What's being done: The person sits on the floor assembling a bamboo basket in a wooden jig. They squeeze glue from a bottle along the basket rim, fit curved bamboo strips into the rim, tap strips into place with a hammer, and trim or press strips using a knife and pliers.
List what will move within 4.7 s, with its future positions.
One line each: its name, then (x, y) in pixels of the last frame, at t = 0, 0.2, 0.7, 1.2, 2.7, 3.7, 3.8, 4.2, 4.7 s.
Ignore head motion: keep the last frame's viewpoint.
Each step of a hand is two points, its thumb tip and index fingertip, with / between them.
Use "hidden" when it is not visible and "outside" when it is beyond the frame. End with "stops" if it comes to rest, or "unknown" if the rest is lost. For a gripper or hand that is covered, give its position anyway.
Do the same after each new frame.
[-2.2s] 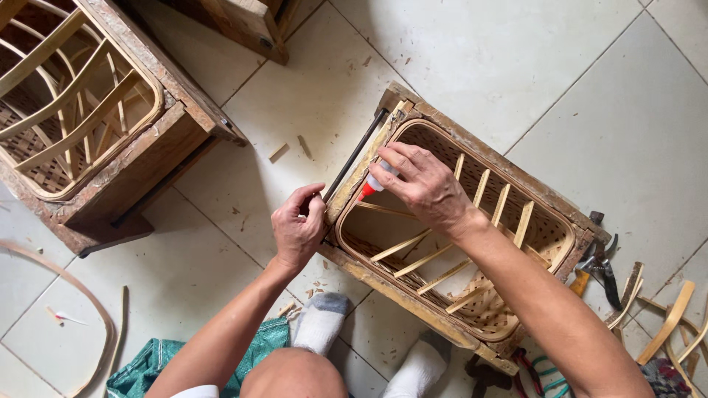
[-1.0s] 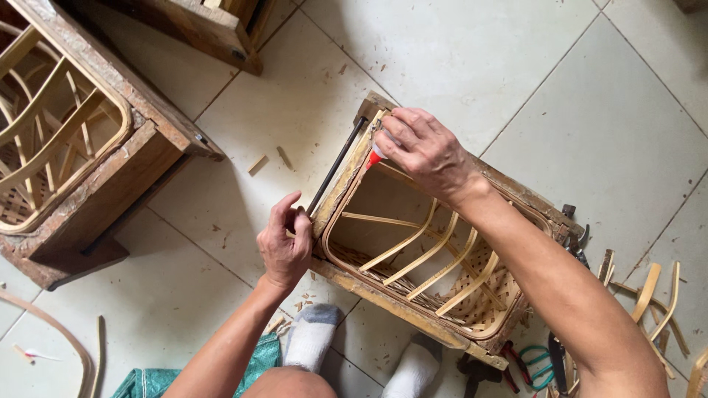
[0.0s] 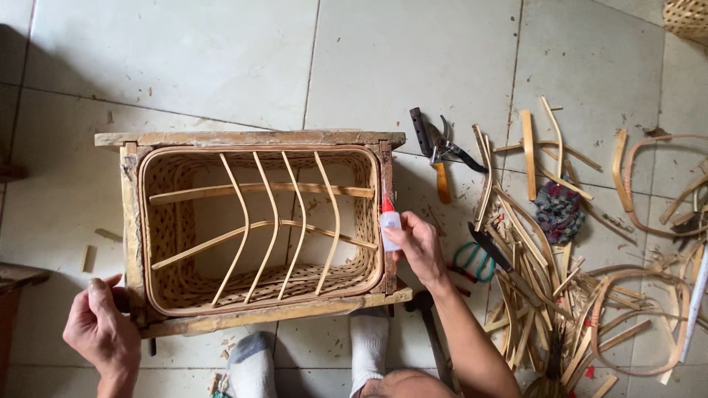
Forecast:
white glue bottle with red nozzle: (389, 227) (390, 211) (381, 168) (349, 152) (373, 153) (310, 146) (318, 145) (216, 172) (160, 182)
left hand: (95, 287)/(118, 282) (94, 287)/(120, 286) (106, 284)/(127, 280) (116, 284)/(133, 278) (126, 285)/(140, 277) (141, 281)/(153, 276) (142, 281)/(154, 275) (145, 277)/(157, 273) (146, 279)/(160, 276)
right hand: (393, 231)/(389, 230) (393, 211)/(387, 216) (382, 185)/(388, 156) (362, 163)/(356, 140) (387, 161)/(384, 139) (331, 154)/(325, 130) (336, 154)/(331, 130) (238, 161)/(222, 148) (183, 164)/(161, 161)

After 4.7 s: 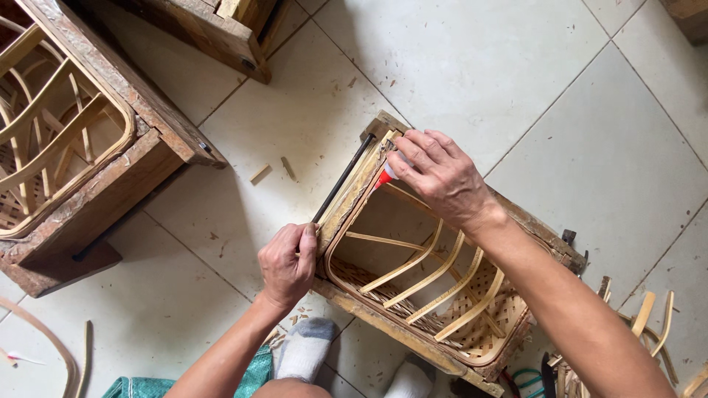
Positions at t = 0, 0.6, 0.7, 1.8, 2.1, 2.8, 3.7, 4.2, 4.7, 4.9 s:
white glue bottle with red nozzle: (392, 170) (442, 150) (498, 169) (549, 300) stops
woven bamboo basket in wooden jig: (434, 254) (434, 254) (434, 254) (399, 248) (451, 271) (445, 210) (421, 177) (432, 183) (436, 208) (437, 203)
knife with long wooden handle: (549, 378) (549, 378) (549, 378) (549, 378) (549, 378) (549, 378) (549, 378) (534, 392) (530, 397) outside
left hand: (309, 227)/(315, 230) (298, 227)/(305, 225) (287, 223)/(293, 220) (344, 93)/(338, 112) (347, 100)/(353, 108) (293, 97)/(308, 96) (359, 163)/(348, 112) (402, 296)/(401, 268) (391, 313)/(407, 282) (410, 317)/(432, 292)
right hand: (405, 164)/(393, 151) (449, 147)/(451, 131) (490, 180)/(509, 161) (530, 286)/(511, 282) (636, 320)/(562, 277) (437, 364)/(442, 369) (457, 311)/(464, 300) (521, 395)/(539, 382) (481, 394)/(484, 360) (482, 378)/(470, 332)

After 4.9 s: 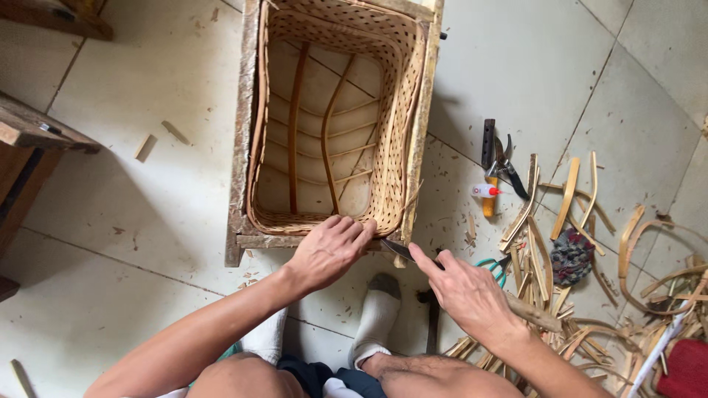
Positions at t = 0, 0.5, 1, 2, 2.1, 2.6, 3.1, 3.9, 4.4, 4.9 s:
woven bamboo basket in wooden jig: (334, 119) (334, 119) (334, 119) (340, 110) (339, 111) (333, 114) (328, 117) (341, 118) (344, 111) (342, 107)
knife with long wooden handle: (470, 282) (452, 287) (406, 268) (314, 300) (322, 300) (347, 209) (314, 85) (211, 39) (348, 135) (347, 289)
left hand: (356, 247)/(370, 216) (361, 250)/(380, 220) (290, 223)/(280, 182) (292, 211)/(260, 167) unknown
right hand: (434, 278)/(412, 241) (430, 281)/(411, 244) (400, 278)/(385, 235) (310, 273)/(305, 239) (321, 279)/(315, 243) (365, 207)/(334, 186) (319, 135)/(307, 122) (271, 114)/(290, 105) (351, 142)/(345, 138) (327, 267)/(317, 236)

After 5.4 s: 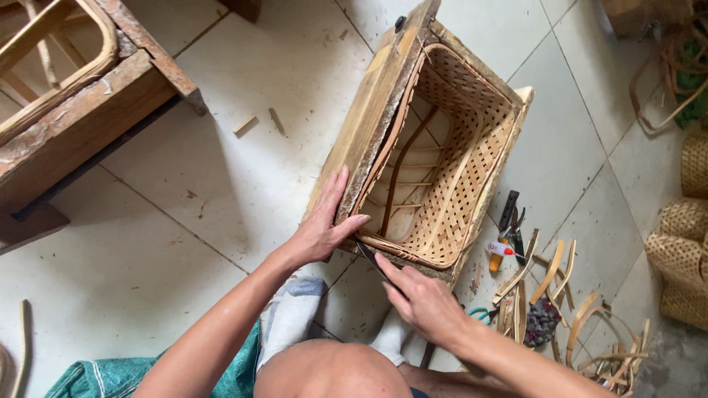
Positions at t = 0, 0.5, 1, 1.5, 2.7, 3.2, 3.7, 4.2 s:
woven bamboo basket in wooden jig: (426, 149) (424, 156) (428, 155) (432, 158) (449, 154) stops
knife with long wooden handle: (415, 298) (476, 158) (371, 80) (550, 99) (536, 2) (497, 21) (507, 27) (589, 150)
left hand: (364, 220)/(344, 167) (367, 223)/(361, 189) (368, 223)/(338, 174) (356, 213)/(325, 167) (390, 130)/(352, 82) (366, 126)/(352, 89) (358, 126)/(343, 92) (438, 105)/(468, 47)
right hand: (388, 290)/(378, 253) (425, 173)/(407, 152) (367, 128)/(390, 131) (477, 85)/(485, 96) (466, 39)/(462, 37) (452, 46)/(453, 46) (453, 45)/(455, 45) (523, 129)/(519, 132)

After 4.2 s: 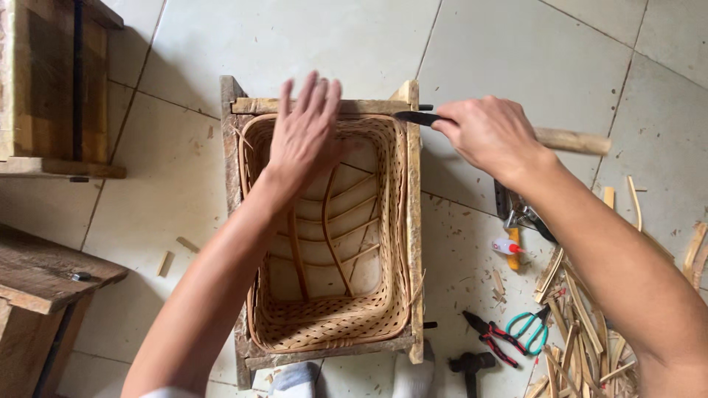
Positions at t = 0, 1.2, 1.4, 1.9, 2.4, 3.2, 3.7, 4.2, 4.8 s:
woven bamboo basket in wooden jig: (329, 230) (329, 230) (329, 230) (329, 230) (321, 229) (347, 231) (357, 227) (355, 230) (352, 233)
knife with long wooden handle: (503, 130) (490, 240) (485, 319) (502, 360) (537, 345) (507, 365) stops
left hand: (342, 139)/(329, 72) (393, 141)/(370, 87) (433, 220)/(380, 175) (421, 230)/(375, 183) (339, 341)/(332, 311) (287, 265)/(259, 236) (292, 244)/(272, 225) outside outside
right hand: (435, 124)/(438, 125) (471, 219)/(466, 224) (473, 280)/(466, 280) (501, 333)/(494, 334) (520, 332)/(527, 322) (411, 248)/(420, 242) (423, 243)/(437, 238) unknown

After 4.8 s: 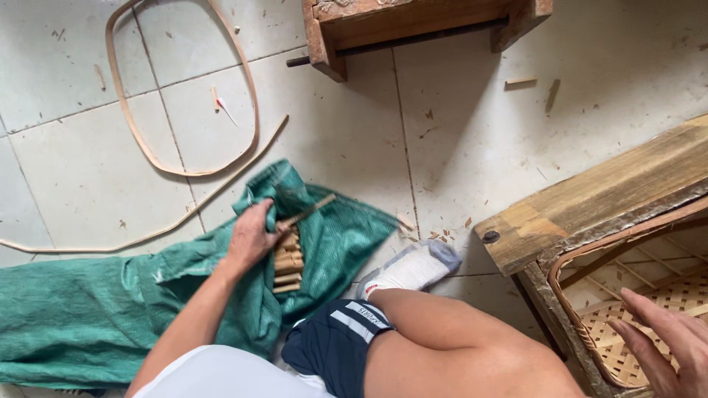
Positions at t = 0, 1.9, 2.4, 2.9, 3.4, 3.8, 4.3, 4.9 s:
long notched bamboo strip: hidden hidden (537, 260) outside outside outside (584, 326) (557, 312)
green woven sack of bamboo strips: (183, 304) (365, 185) stops
left hand: (286, 223)/(269, 192) outside (347, 185)/(356, 181) (437, 46)/outside outside (642, 158)/(664, 110) outside (673, 191)/outside
right hand: (620, 329)/(627, 292) outside unknown

